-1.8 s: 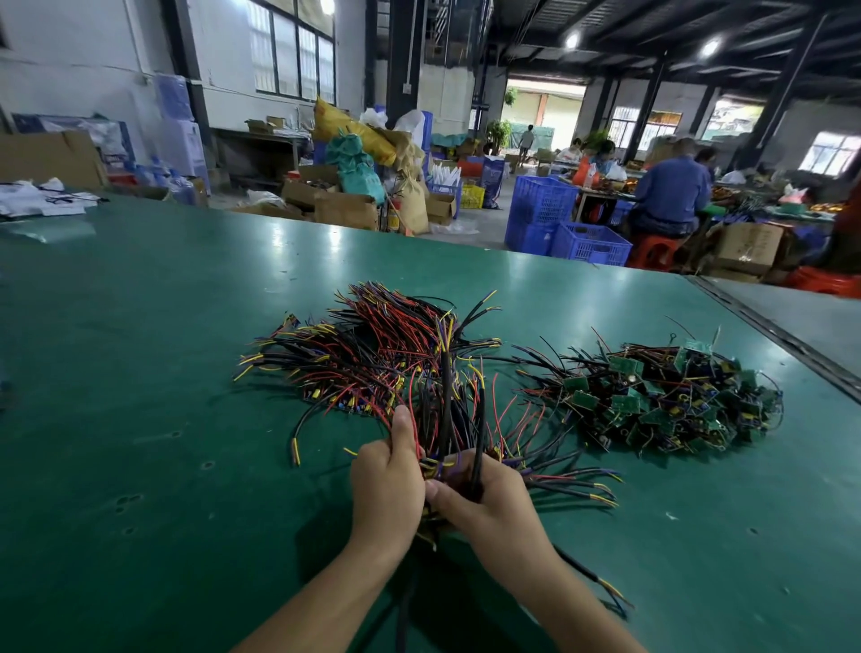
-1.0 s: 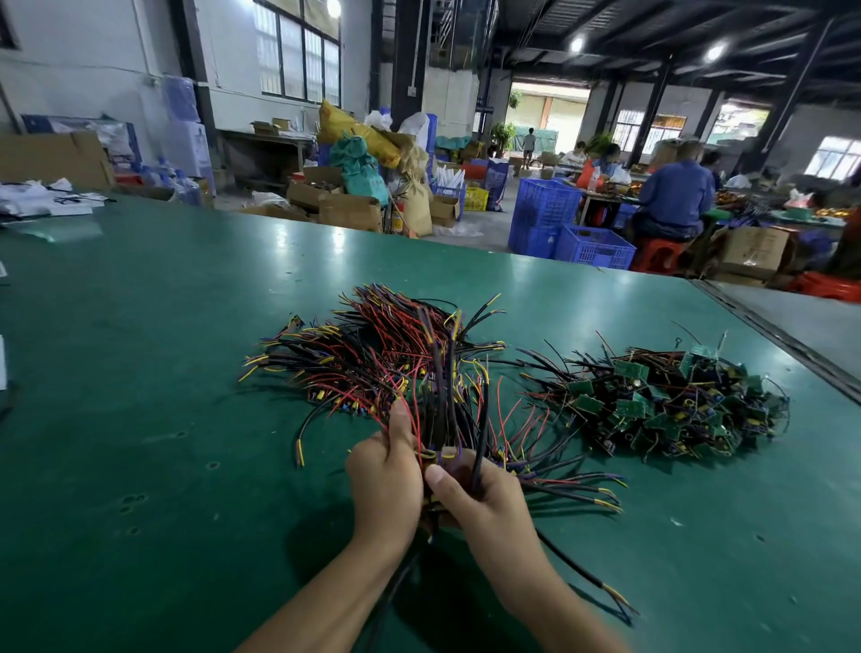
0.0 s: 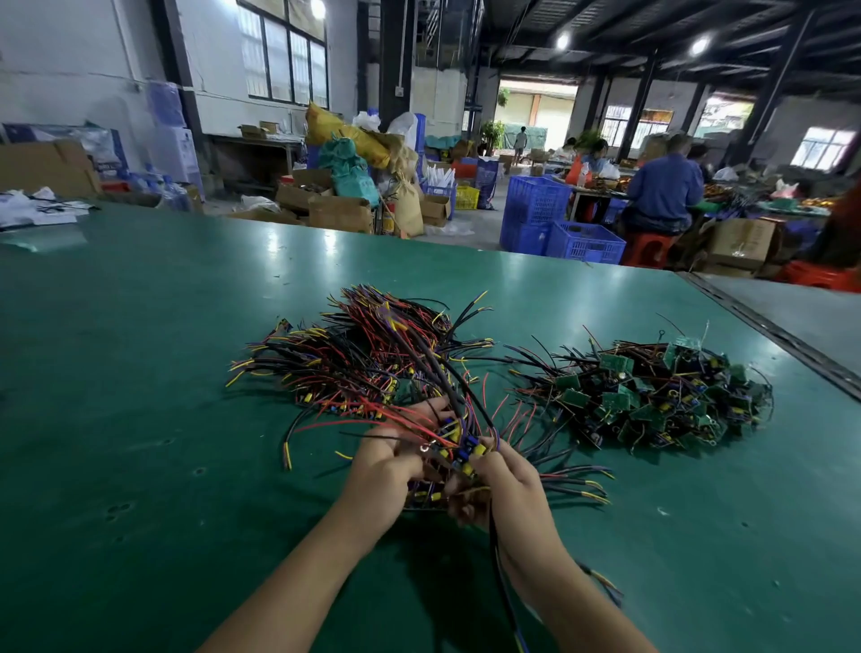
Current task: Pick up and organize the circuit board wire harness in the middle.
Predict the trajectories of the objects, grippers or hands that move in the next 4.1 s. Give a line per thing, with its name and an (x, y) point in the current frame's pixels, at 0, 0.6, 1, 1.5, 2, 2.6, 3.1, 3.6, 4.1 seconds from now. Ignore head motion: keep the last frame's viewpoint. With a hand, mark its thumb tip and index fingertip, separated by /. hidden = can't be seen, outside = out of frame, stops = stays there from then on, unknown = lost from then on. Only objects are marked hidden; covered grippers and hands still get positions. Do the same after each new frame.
circuit board wire harness: (455, 444) (466, 440) (464, 438) (469, 457) (457, 454) (466, 450) (462, 447) (456, 446) (451, 430)
left hand: (432, 465)/(459, 414) (453, 443)/(477, 423) (465, 446)/(463, 418) (445, 455)/(461, 443) (444, 420)/(459, 447) (483, 468)/(475, 446) (475, 455)/(469, 438) (417, 412)/(467, 424) (431, 418)/(457, 462)
right hand: (468, 461)/(456, 462) (470, 432)/(465, 432) (472, 435)/(457, 433) (475, 431)/(469, 433) (464, 457)/(456, 433) (463, 445)/(453, 440) (466, 450)/(450, 445) (474, 433)/(476, 444) (447, 437)/(453, 453)

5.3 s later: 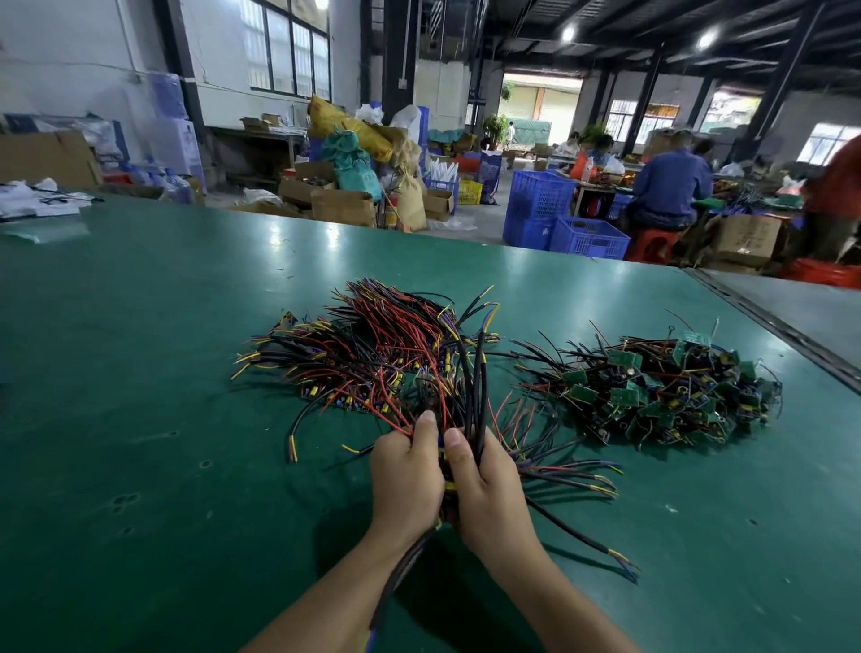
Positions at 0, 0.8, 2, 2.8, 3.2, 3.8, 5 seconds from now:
circuit board wire harness: (449, 428) (481, 427) (455, 421) (452, 428) (453, 431) (448, 437) (457, 467)
left hand: (428, 410)/(435, 473) (471, 443)/(435, 412) (431, 393)/(453, 447) (431, 396)/(453, 448) (434, 400)/(461, 442) (431, 397)/(463, 447) (459, 419)/(479, 449)
right hand: (448, 430)/(437, 437) (478, 428)/(481, 441) (450, 441)/(452, 454) (445, 434)/(446, 455) (453, 436)/(449, 455) (447, 429)/(449, 454) (463, 442)/(484, 509)

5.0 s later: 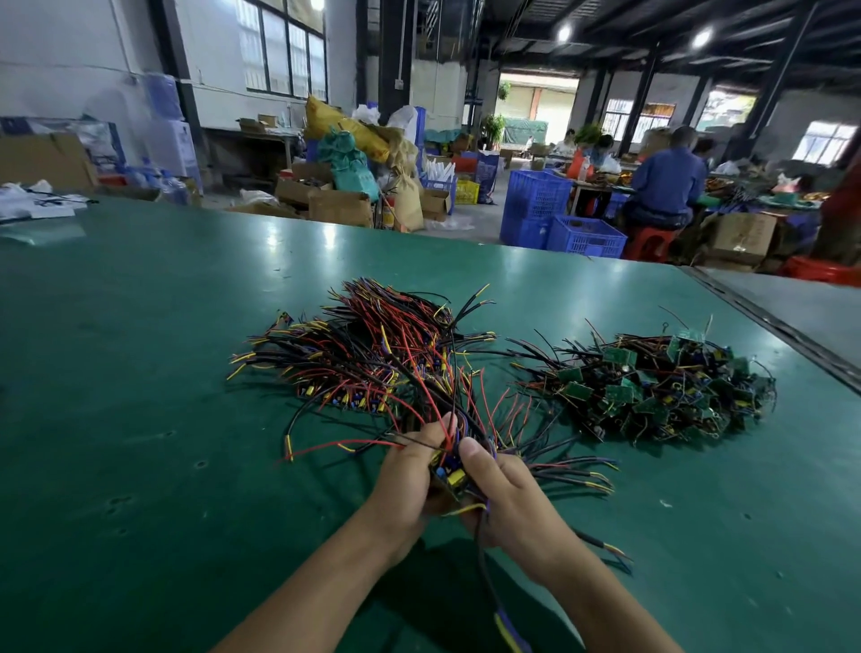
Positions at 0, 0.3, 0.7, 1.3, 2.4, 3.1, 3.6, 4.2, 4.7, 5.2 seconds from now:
circuit board wire harness: (452, 464) (450, 465) (474, 446) (483, 431) (475, 446) (479, 444) (496, 444) (465, 447) (480, 456) (480, 439)
circuit board wire harness: hidden hidden (370, 413) (363, 450) stops
left hand: (454, 417)/(473, 446) (448, 413)/(471, 451) (377, 380)/(379, 426) (409, 404)/(437, 443) (474, 426)/(463, 470) (476, 421)/(486, 475) (449, 407)/(445, 458) (453, 423)/(457, 473) (482, 452)/(453, 494) (494, 460)/(485, 435)
right hand: (457, 439)/(478, 505) (460, 442)/(460, 508) (492, 428)/(505, 486) (498, 419)/(480, 475) (475, 423)/(493, 487) (493, 418)/(521, 493) (497, 422)/(477, 402) (445, 464)/(443, 451) (460, 444)/(452, 438) (461, 459)/(448, 453)

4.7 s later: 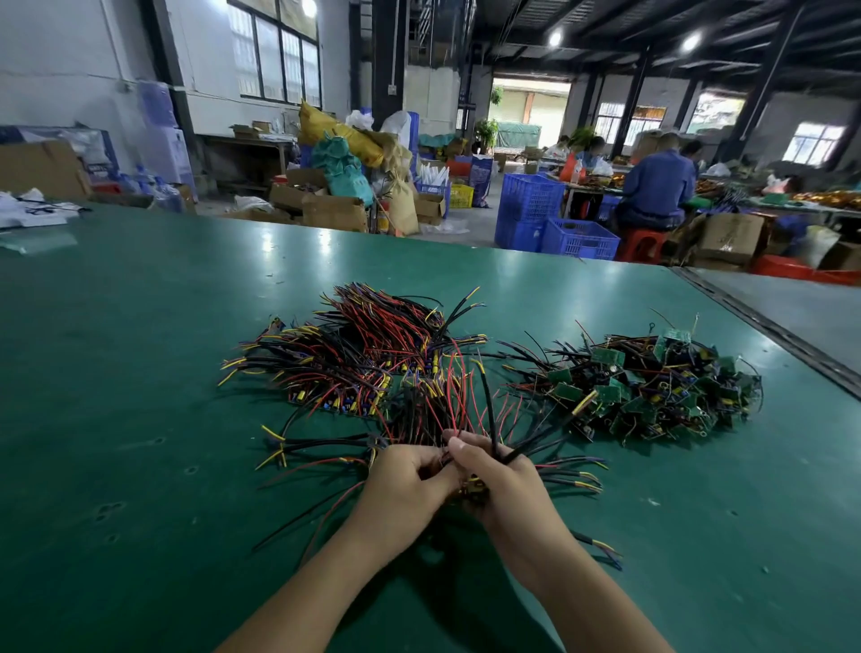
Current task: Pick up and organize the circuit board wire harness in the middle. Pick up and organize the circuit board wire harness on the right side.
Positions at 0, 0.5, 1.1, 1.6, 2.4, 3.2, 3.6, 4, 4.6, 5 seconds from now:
circuit board wire harness: (468, 458) (467, 441) (453, 475) (440, 450) (566, 344) (546, 365) hidden hidden hidden hidden
circuit board wire harness: (350, 454) (350, 454) (350, 454) (350, 454) (350, 454) (356, 456) (371, 460) (396, 434) (444, 463) (471, 442)
left hand: (470, 454)/(441, 496) (479, 461)/(473, 437) (434, 414)/(455, 430) (421, 411)/(424, 420) (377, 420)/(421, 414) (375, 463)/(351, 417) (389, 472)/(393, 419) (418, 447)/(400, 401) (447, 484)/(474, 413) (457, 455)/(458, 447)
right hand: (448, 445)/(441, 440) (449, 460)/(437, 455) (448, 443)/(418, 453) (450, 438)/(425, 427) (579, 344)/(571, 337) (530, 378)/(536, 366) (403, 491)/(399, 504) (418, 496)/(410, 501) (436, 456)/(433, 448) (483, 432)/(483, 433)

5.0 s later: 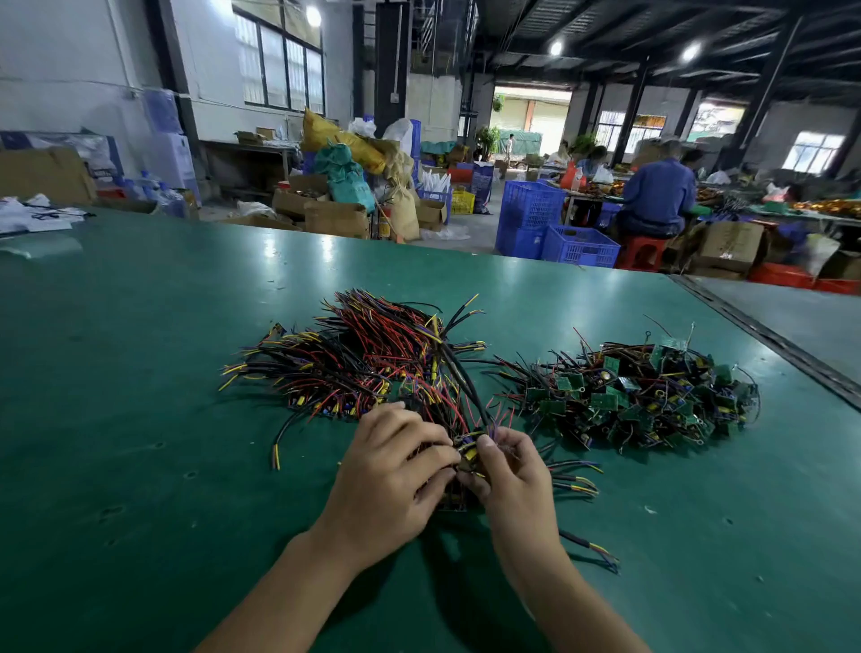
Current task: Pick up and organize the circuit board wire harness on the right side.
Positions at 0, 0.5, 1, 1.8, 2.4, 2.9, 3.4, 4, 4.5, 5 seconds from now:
circuit board wire harness: (465, 448) (466, 438) (447, 446) (460, 444) (462, 453) (466, 454) (459, 463) (462, 460) (464, 460) (445, 463)
left hand: (453, 461)/(454, 453) (477, 481)/(471, 480) (460, 451)/(451, 441) (428, 440)/(437, 444) (449, 452)/(450, 454) (469, 451)/(459, 491) (462, 445)/(455, 503) (450, 447)/(448, 504) (450, 454)/(438, 499) (455, 485)/(405, 514)
right hand: (479, 439)/(480, 440) (472, 443)/(482, 446) (446, 475)/(454, 479) (478, 454)/(492, 468) (473, 447)/(481, 463) (468, 442)/(469, 465) (466, 441)/(459, 501) (476, 441)/(477, 508) (462, 465)/(457, 436) (440, 485)/(417, 470)

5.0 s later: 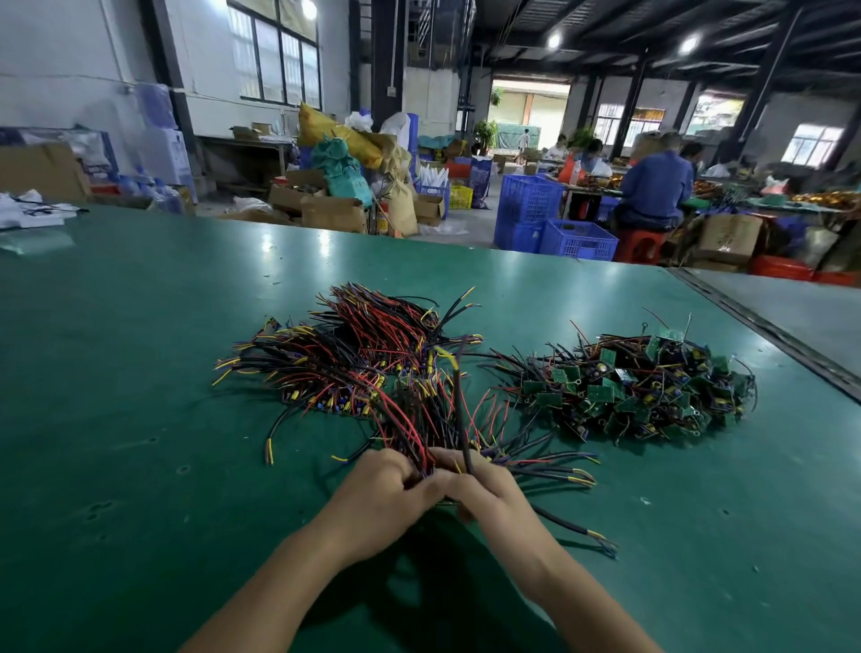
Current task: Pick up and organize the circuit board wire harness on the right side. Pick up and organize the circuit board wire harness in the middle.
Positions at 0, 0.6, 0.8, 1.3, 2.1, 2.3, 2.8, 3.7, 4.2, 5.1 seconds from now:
circuit board wire harness: (437, 455) (457, 447) (458, 457) (429, 460) (421, 460) (422, 453) (533, 339) (542, 369) hidden hidden
circuit board wire harness: (530, 469) (530, 469) (530, 469) (530, 469) (530, 469) (530, 469) (530, 469) (530, 469) (465, 468) (430, 446)
left hand: (449, 478)/(399, 507) (456, 475)/(442, 459) (466, 468)/(462, 421) (430, 423)/(444, 436) (394, 404)/(421, 413) (396, 406)/(434, 416) (367, 401)/(399, 419) (414, 449)/(401, 447) (434, 487)/(406, 420) (433, 431)/(447, 439)
right hand: (433, 478)/(411, 463) (451, 447)/(447, 473) (440, 460)/(443, 489) (419, 456)/(406, 498) (404, 502)/(416, 422) (421, 472)/(423, 432) (523, 356)/(542, 325) (525, 394)/(532, 350) (463, 496)/(464, 422) (465, 470)/(446, 454)

